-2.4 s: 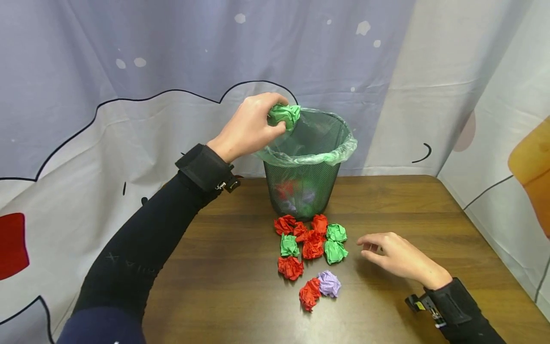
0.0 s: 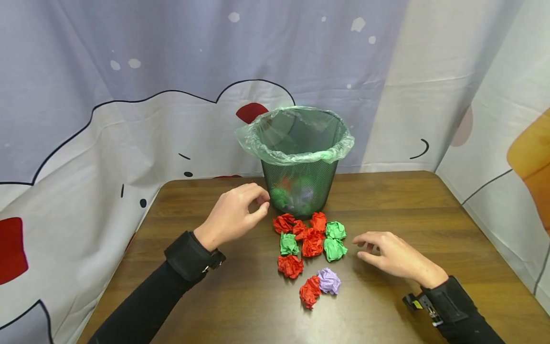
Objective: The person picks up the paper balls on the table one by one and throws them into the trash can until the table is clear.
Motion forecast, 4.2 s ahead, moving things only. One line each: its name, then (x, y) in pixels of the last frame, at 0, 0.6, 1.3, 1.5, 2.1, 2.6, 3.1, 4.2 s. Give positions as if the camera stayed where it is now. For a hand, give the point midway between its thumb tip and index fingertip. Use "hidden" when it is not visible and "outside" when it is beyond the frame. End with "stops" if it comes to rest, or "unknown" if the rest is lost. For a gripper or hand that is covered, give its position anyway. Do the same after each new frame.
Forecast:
green crumpled paper ball: (334, 249) (334, 249) (337, 254) (338, 254) (349, 243) (357, 207) (363, 167) (325, 108)
left hand: (264, 203) (268, 227) (266, 233) (266, 233) (267, 234) (267, 236) (267, 239) (266, 244)
right hand: (350, 247) (340, 246) (327, 253) (328, 254) (339, 243) (346, 210) (352, 170) (314, 112)

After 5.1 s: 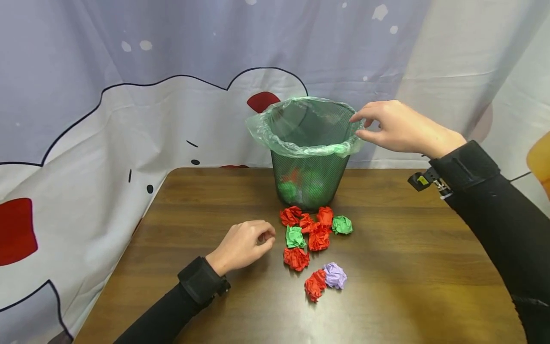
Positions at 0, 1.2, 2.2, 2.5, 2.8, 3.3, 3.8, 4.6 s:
red crumpled paper ball: (297, 259) (297, 259) (298, 261) (294, 269) (292, 268) (290, 247) (284, 218) (278, 154)
left hand: (271, 237) (278, 241) (299, 262) (297, 267) (296, 266) (293, 248) (288, 218) (283, 157)
right hand: (350, 130) (369, 211) (360, 231) (361, 232) (361, 233) (362, 236) (362, 238) (357, 240)

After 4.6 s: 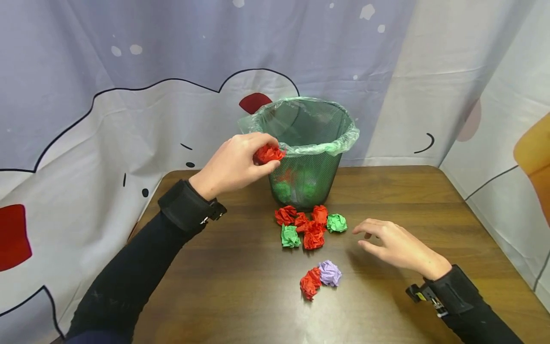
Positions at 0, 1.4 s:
red crumpled paper ball: (269, 154) (274, 94)
left hand: (274, 157) (279, 95)

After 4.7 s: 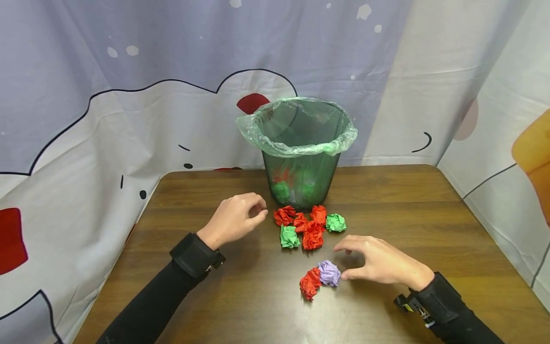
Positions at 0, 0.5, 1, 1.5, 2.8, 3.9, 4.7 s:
purple crumpled paper ball: (329, 273) (329, 273) (330, 273) (332, 271) (345, 223) (357, 141) (337, 103)
left hand: (262, 211) (261, 213) (262, 215) (263, 216) (264, 222) (266, 228) (265, 231)
right hand: (334, 261) (322, 269) (320, 271) (323, 269) (336, 224) (348, 143) (328, 105)

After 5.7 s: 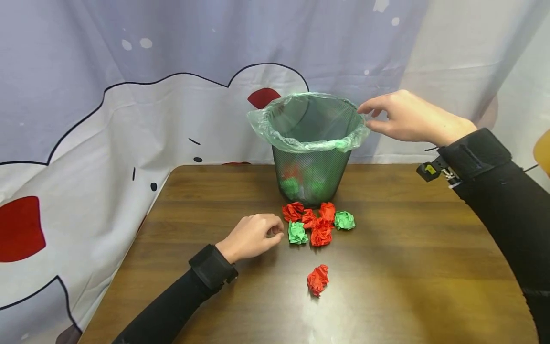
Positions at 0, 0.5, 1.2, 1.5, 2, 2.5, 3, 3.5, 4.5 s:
red crumpled paper ball: (318, 280) (318, 280) (318, 280) (318, 280) (318, 280) (318, 282) (316, 281) (311, 269) (303, 191)
left hand: (279, 233) (283, 235) (289, 238) (294, 242) (312, 260) (324, 282) (317, 282) (313, 269) (307, 189)
right hand: (358, 120) (379, 149) (373, 188) (369, 199) (368, 207) (369, 213) (366, 219) (367, 222) (363, 227)

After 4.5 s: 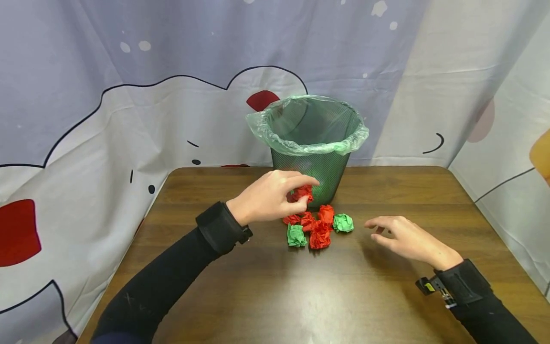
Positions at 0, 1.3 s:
red crumpled paper ball: (302, 194) (289, 85)
left hand: (306, 192) (293, 83)

